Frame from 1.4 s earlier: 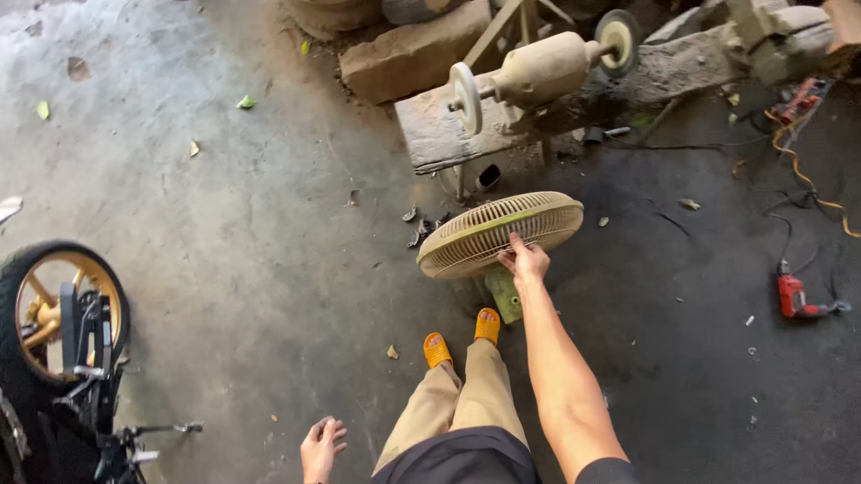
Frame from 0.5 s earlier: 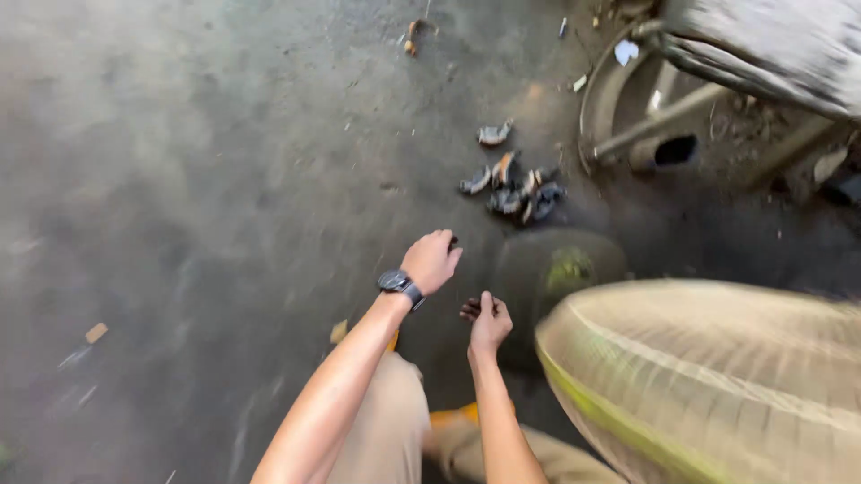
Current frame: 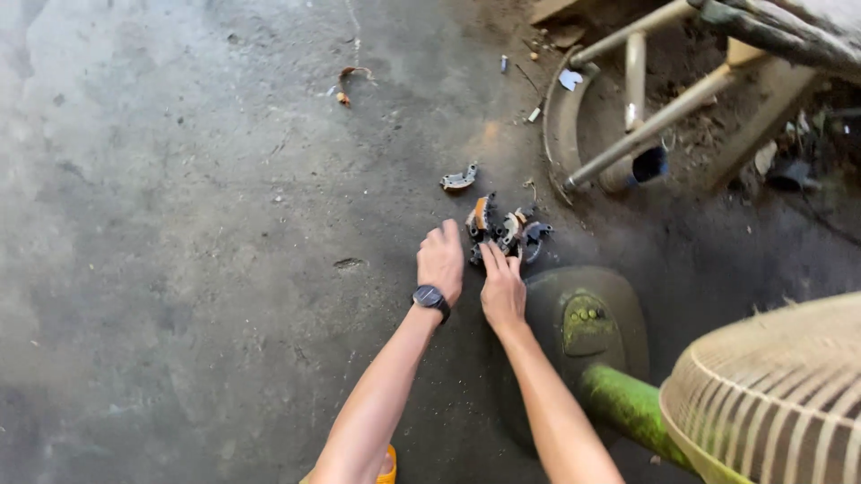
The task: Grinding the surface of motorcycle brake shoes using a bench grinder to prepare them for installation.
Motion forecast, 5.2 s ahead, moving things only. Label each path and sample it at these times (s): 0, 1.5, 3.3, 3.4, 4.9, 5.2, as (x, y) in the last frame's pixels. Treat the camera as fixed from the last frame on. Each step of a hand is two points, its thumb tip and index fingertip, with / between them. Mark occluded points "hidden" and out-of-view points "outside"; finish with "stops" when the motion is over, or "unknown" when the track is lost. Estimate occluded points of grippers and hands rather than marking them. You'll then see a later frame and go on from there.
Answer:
curved metal brake shoe: hidden hidden (480, 268) (467, 317) hidden hidden
curved metal brake shoe: hidden (423, 329) (422, 340) (427, 350) outside outside
left hand: (453, 250)/(454, 231) (418, 311)/(426, 300) (408, 323)/(423, 298) (395, 328)/(413, 302) (771, 20)/outside outside
right hand: (492, 274)/(483, 246) (475, 258)/(497, 266) (477, 277)/(484, 280) (467, 305)/(464, 310) unknown

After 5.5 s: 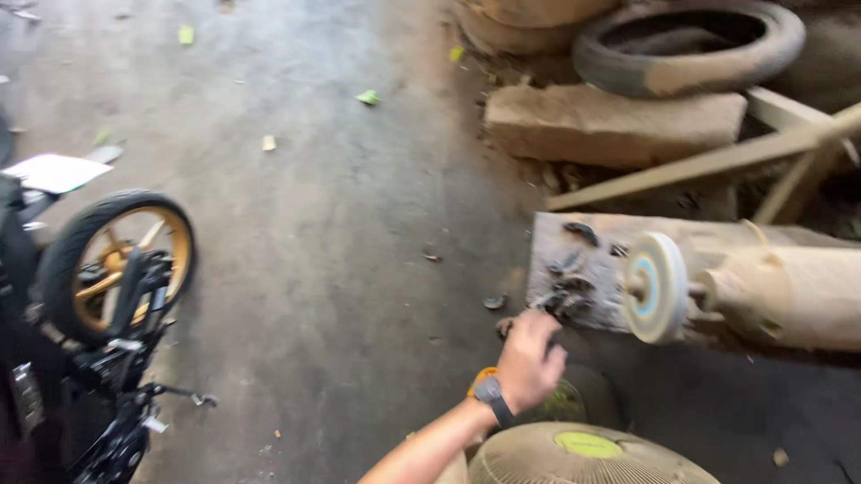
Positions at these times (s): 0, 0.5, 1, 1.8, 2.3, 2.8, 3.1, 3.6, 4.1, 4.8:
curved metal brake shoe: hidden (634, 401) (596, 362) (601, 358) (607, 363) (605, 363) (607, 361) (606, 363) (589, 385) (576, 357)
left hand: (559, 351)/(556, 326) (640, 422)/(641, 407) (595, 366)/(597, 357) (599, 358)/(604, 358) (605, 364)/(610, 364) (603, 365)/(610, 364) (599, 364)/(602, 362) (600, 366)/(604, 362) (578, 384)/(579, 357) (570, 354)/(567, 354)

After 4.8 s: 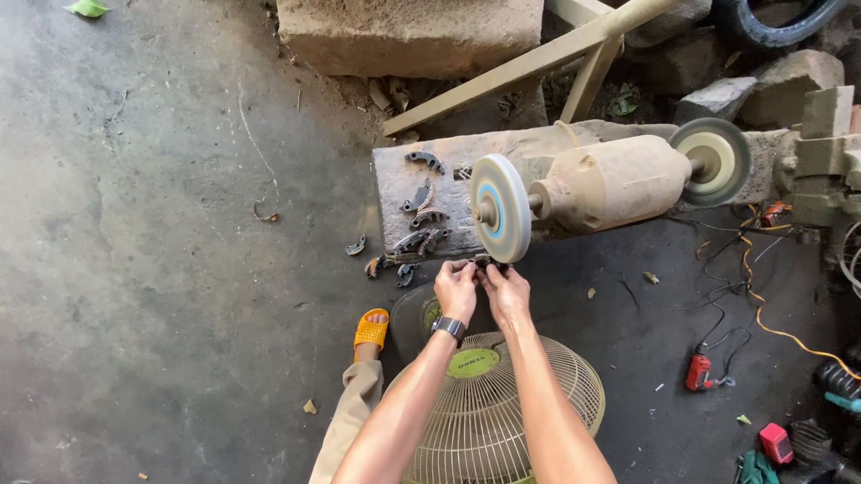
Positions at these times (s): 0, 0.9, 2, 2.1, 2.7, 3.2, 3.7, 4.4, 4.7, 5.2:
curved metal brake shoe: (476, 263) (498, 269) (518, 314) (526, 334) (490, 335) (511, 316) (519, 306) (528, 305) stops
curved metal brake shoe: (410, 241) (410, 241) (410, 241) (410, 248) (463, 309) (486, 285) (499, 275) (512, 273) (512, 274) (506, 268)
left hand: (471, 264)/(468, 264) (483, 275)/(482, 274) (462, 294)/(444, 277) (431, 270)/(416, 246) (465, 310)/(460, 297) (482, 284)/(480, 273) (493, 270)/(497, 269) (508, 268)/(512, 265) (509, 268)/(513, 267) (501, 267)/(505, 264)
right hand: (492, 266)/(488, 260) (503, 269)/(498, 264) (525, 297)/(515, 294) (527, 302)/(522, 307) (488, 301)/(479, 304) (503, 292)/(502, 284) (515, 279)/(515, 273) (527, 280)/(529, 273) stops

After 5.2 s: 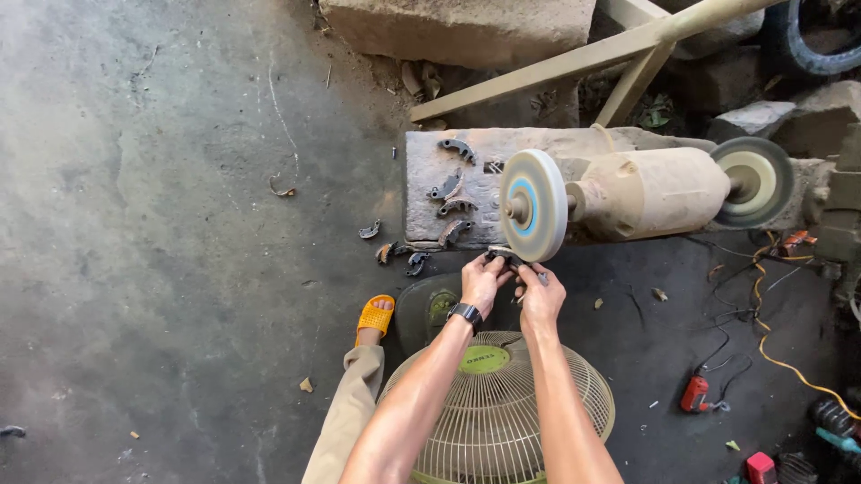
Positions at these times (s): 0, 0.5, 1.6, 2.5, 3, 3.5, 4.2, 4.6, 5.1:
curved metal brake shoe: (522, 290) (531, 290) (540, 289) (540, 286) (541, 285) (528, 308) (505, 312) (499, 303) (506, 292)
curved metal brake shoe: (509, 254) (518, 257) (525, 259) (526, 257) (526, 255) (506, 263) (505, 275) (499, 269) (512, 260)
left hand: (500, 257)/(504, 254) (511, 256)/(515, 254) (518, 260)/(524, 258) (516, 258)/(519, 254) (515, 259)/(520, 255) (496, 270)/(500, 261) (486, 275)/(479, 262) (483, 276)/(483, 266) (491, 259)/(489, 259)
right hand: (521, 268)/(525, 264) (530, 265)/(535, 260) (538, 266)/(545, 265) (538, 261)/(544, 257) (540, 258)/(546, 254) (528, 276)/(527, 265) (499, 282)/(498, 279) (501, 274)/(499, 270) (511, 263)/(511, 257)

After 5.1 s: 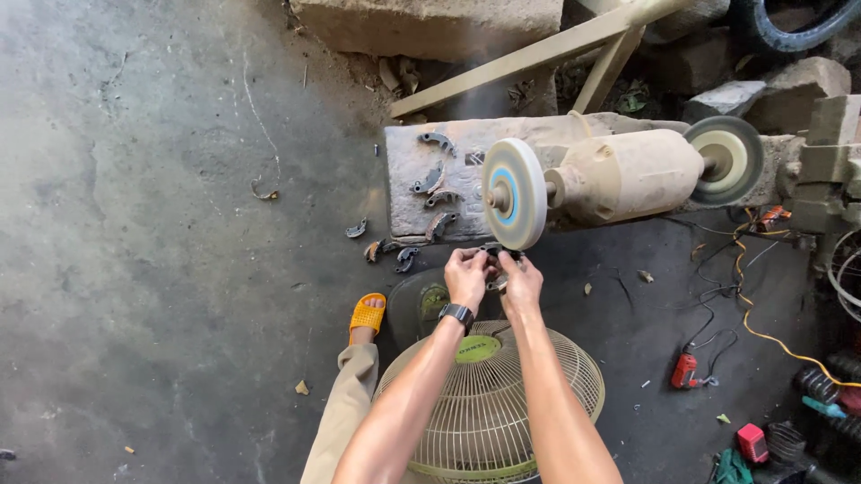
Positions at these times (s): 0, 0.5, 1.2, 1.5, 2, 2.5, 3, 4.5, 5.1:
curved metal brake shoe: (498, 282) (511, 283) (505, 285) (507, 301) (563, 326) (508, 315) (518, 298) (528, 283) (530, 291)
curved metal brake shoe: (502, 250) (521, 250) (502, 251) (497, 261) (568, 316) (507, 306) (516, 292) (527, 278) (529, 286)
curved metal brake shoe: (440, 223) (440, 223) (440, 223) (440, 223) (459, 222) (495, 270) (509, 259) (520, 248) (527, 253)
left hand: (482, 251)/(480, 251) (497, 250)/(495, 251) (490, 262)/(487, 263) (485, 282)/(479, 275) (453, 237)/(440, 225) (479, 271)/(476, 261) (500, 262)/(499, 255) (512, 252)/(516, 248) (517, 253)/(519, 249)
right hand: (502, 253)/(501, 248) (517, 253)/(519, 250) (506, 252)/(504, 254) (503, 268)/(495, 254) (587, 284)/(579, 298) (507, 274)/(502, 266) (525, 269)/(522, 263) (538, 256)/(538, 249) (540, 264)/(541, 256)

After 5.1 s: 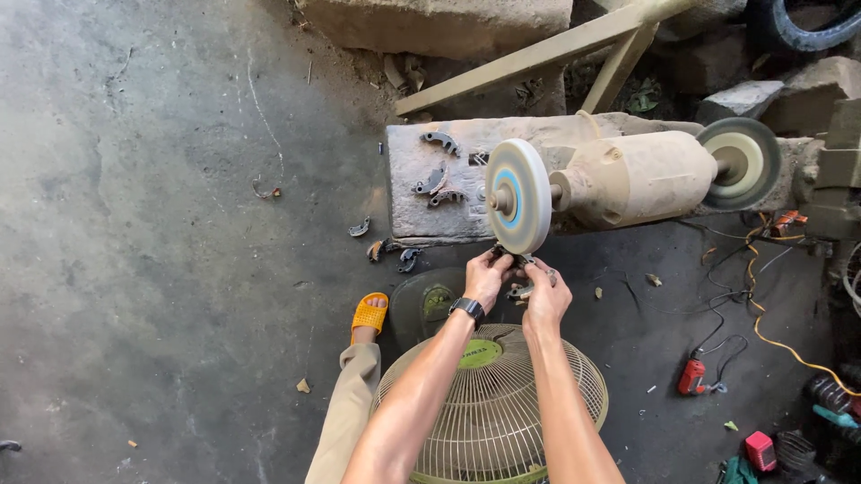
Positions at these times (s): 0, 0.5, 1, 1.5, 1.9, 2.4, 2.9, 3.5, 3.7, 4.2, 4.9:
curved metal brake shoe: (519, 293) (527, 296) (530, 290) (535, 290) (530, 288) (520, 296) (502, 317) (501, 287) (501, 281) (514, 282) (507, 290)
curved metal brake shoe: (518, 288) (525, 291) (528, 285) (533, 285) (529, 282) (517, 292) (500, 310) (498, 283) (499, 277) (513, 278) (504, 286)
curved metal brake shoe: (515, 255) (522, 260) (520, 254) (526, 255) (520, 255) (501, 253) (497, 280) (507, 257) (507, 253) (528, 253) (506, 256)
left hand: (508, 255)/(510, 251) (519, 259)/(523, 254) (515, 256)/(517, 250) (522, 256)/(525, 251) (514, 257)/(517, 252) (496, 258)/(500, 250) (486, 286)/(477, 255) (486, 258)/(483, 257) (486, 253)/(484, 255) (503, 251)/(502, 252) (488, 267)/(487, 267)
right hand: (529, 266)/(531, 258) (539, 270)/(541, 263) (535, 260)/(538, 254) (543, 262)/(546, 257) (536, 258)/(540, 254) (526, 263)/(526, 255) (494, 288)/(491, 278) (506, 262)/(503, 259) (508, 257)/(507, 254) (525, 256)/(524, 253) (510, 263)/(506, 261)

